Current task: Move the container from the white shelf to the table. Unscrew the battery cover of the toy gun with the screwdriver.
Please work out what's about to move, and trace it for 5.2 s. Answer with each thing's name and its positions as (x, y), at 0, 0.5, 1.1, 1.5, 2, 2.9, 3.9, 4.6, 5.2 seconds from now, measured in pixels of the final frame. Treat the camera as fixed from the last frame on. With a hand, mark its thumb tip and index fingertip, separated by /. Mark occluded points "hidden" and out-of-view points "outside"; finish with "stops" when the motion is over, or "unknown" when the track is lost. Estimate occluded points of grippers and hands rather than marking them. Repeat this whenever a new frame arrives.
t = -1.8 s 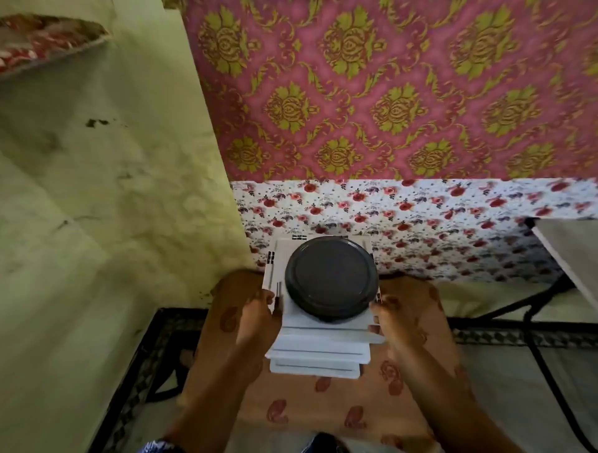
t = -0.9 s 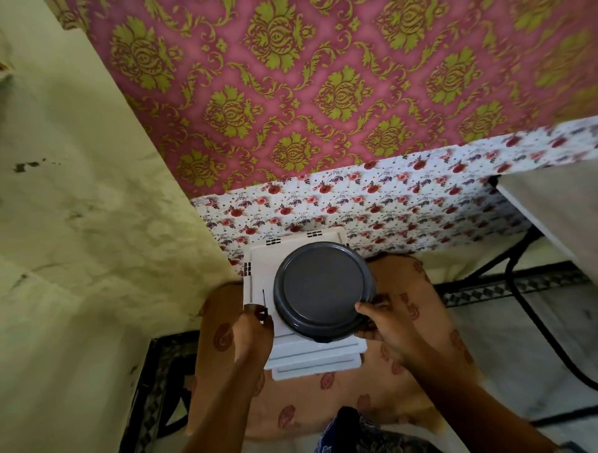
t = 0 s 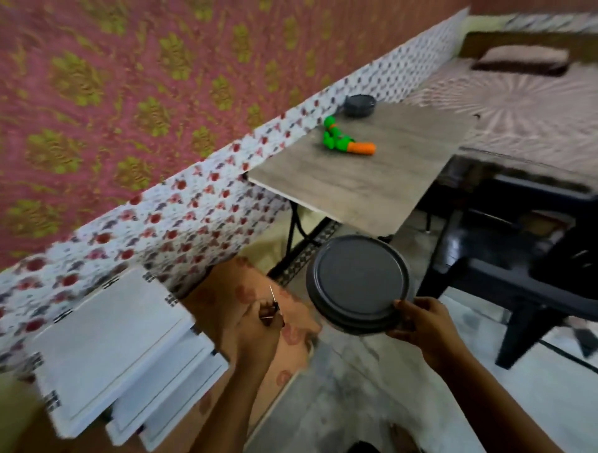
large round dark gray lidded container: (359, 283) (446, 223) (421, 164) (393, 149) (378, 132) (394, 126) (391, 123) stops
small black-handled screwdriver: (276, 304) (380, 234) (374, 177) (354, 157) (345, 137) (378, 126) (381, 137) (384, 139) (382, 131)
left hand: (278, 308)/(271, 309) (385, 238)/(382, 236) (375, 181)/(377, 174) (356, 159)/(355, 155) (348, 139)/(346, 135) (381, 129)/(379, 124) (381, 139)/(381, 132) (383, 141)/(383, 139) (362, 137)/(357, 153)
right hand: (394, 302)/(401, 299) (486, 234)/(488, 234) (450, 166)/(451, 168) (419, 147)/(421, 150) (401, 124)/(403, 129) (415, 113)/(416, 116) (379, 131)/(383, 140) (382, 135)/(388, 140) (382, 131)/(386, 129)

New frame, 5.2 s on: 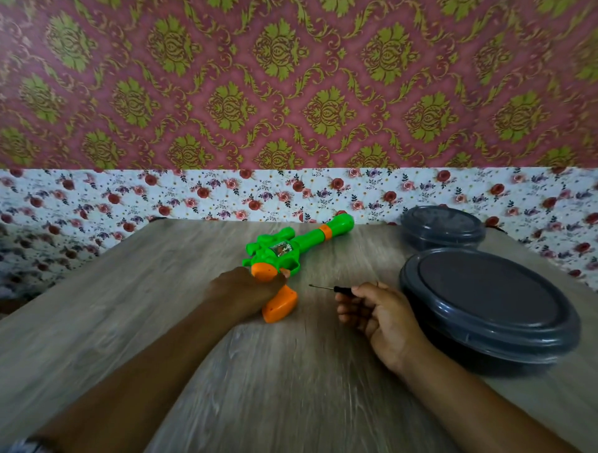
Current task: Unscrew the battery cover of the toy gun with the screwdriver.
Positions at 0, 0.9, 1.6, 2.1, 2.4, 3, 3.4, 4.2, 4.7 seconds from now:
small black-handled screwdriver: (340, 290) (325, 268) (295, 276) (291, 274) (291, 275) (291, 279) (294, 284) (293, 284) (289, 289)
green and orange toy gun: (282, 251) (280, 236) (290, 235) stops
left hand: (285, 270)/(259, 295) (263, 251)/(266, 255) (244, 243)/(272, 244) (250, 246)/(271, 246) (251, 246)/(272, 249) (256, 247)/(275, 254) stops
right hand: (348, 290)/(350, 292) (331, 272)/(325, 272) (305, 277)/(296, 275) (297, 274)/(291, 273) (301, 269)/(293, 287) (291, 278)/(293, 286) (295, 282)/(297, 293) (290, 281)/(293, 288) (290, 280)/(292, 307)

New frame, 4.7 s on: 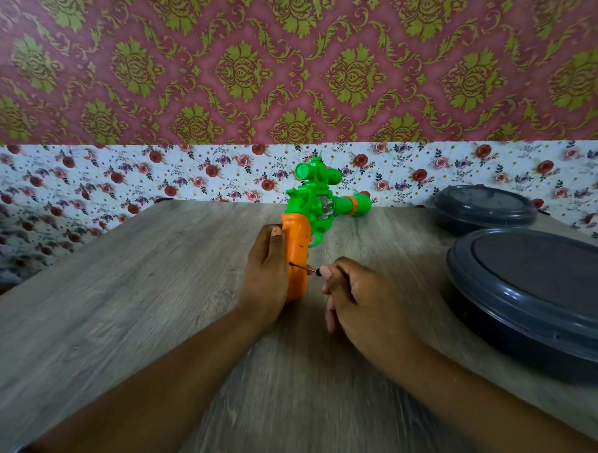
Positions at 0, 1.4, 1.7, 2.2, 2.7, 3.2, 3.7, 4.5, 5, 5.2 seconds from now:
left hand: (279, 225)/(299, 235) (282, 225)/(301, 231) (279, 226)/(300, 234) (280, 223)/(304, 229) (275, 226)/(298, 224) (278, 228)/(301, 230) stops
right hand: (320, 261)/(322, 293) (323, 257)/(323, 275) (324, 260)/(328, 280) (338, 248)/(328, 275) (318, 265)/(325, 275) (321, 259)/(327, 282) (317, 270)/(326, 275) (317, 271)/(325, 270) (324, 257)/(328, 296) (315, 265)/(326, 278)

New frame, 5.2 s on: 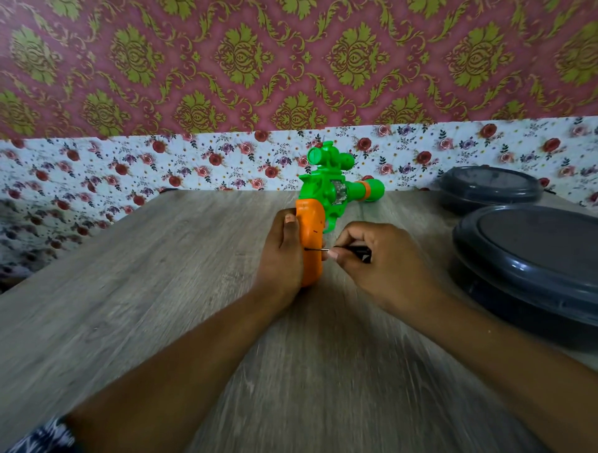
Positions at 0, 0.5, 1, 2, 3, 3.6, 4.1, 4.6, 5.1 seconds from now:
small black-handled screwdriver: (335, 250) (336, 250) (334, 246) (329, 255) (332, 246) (331, 248) (322, 249) (331, 247) (334, 244)
left hand: (292, 210)/(311, 209) (291, 211)/(311, 210) (292, 213)/(311, 213) (289, 210)/(306, 210) (294, 213)/(313, 219) (292, 212)/(312, 212) (286, 210)/(310, 217) (283, 211)/(303, 219) (288, 211)/(308, 216)
right hand: (324, 244)/(334, 256) (337, 224)/(340, 263) (325, 235)/(339, 244) (324, 238)/(332, 264) (326, 238)/(334, 240) (328, 238)/(341, 239) (320, 243)/(333, 248) (321, 251)/(324, 249) (329, 241)/(329, 243)

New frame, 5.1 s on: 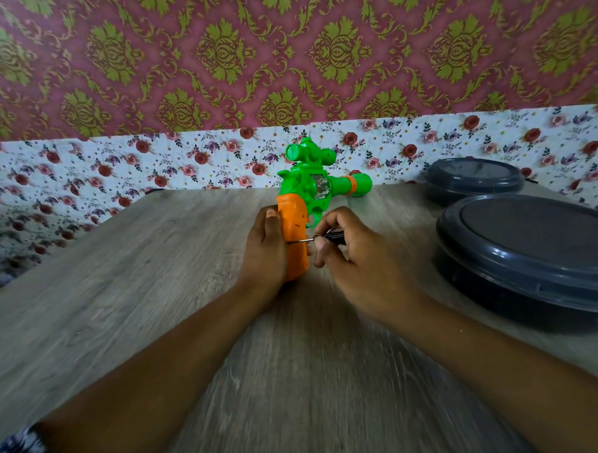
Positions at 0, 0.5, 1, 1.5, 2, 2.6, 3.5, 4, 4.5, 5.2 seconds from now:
right hand: (313, 235)/(313, 237) (312, 239)/(310, 238) (315, 234)/(321, 251) (312, 243)/(308, 236) (312, 238)/(318, 235) (313, 230)/(330, 238) (307, 242)/(320, 244) (307, 229)/(318, 241) (310, 243)/(309, 238) (305, 240)/(308, 241)

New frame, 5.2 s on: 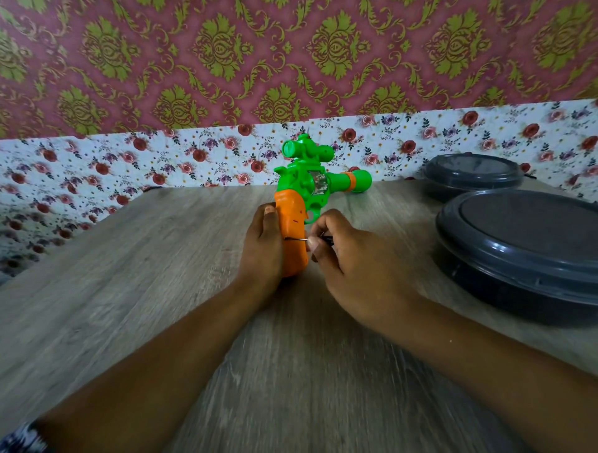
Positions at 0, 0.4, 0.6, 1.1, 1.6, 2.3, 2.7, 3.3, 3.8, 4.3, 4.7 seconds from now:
small black-handled screwdriver: (311, 240) (311, 242) (311, 245) (311, 243) (320, 235) (304, 236) (307, 240) (346, 237) (369, 254) (355, 220) (339, 234)
green and orange toy gun: (303, 186) (300, 186) (299, 186) (299, 186) (296, 186) (292, 184) (294, 184) (295, 187) (298, 188) (290, 190) (295, 188)
left hand: (270, 201)/(292, 209) (267, 203)/(291, 216) (266, 204)/(288, 219) (265, 202)/(289, 218) (263, 203)/(288, 212) (259, 204)/(280, 215) (262, 203)/(281, 207) (266, 205)/(284, 207) (322, 230)/(290, 214) (292, 222)/(284, 214) (305, 227)/(285, 213)
right hand: (304, 235)/(308, 237) (305, 239)/(306, 238) (302, 251)/(299, 239) (302, 239)/(302, 242) (297, 235)/(290, 230) (288, 235)/(278, 229) (288, 235)/(281, 233) (331, 249)/(334, 254) (359, 267)/(369, 269) (360, 222)/(345, 236) (322, 234)/(316, 239)

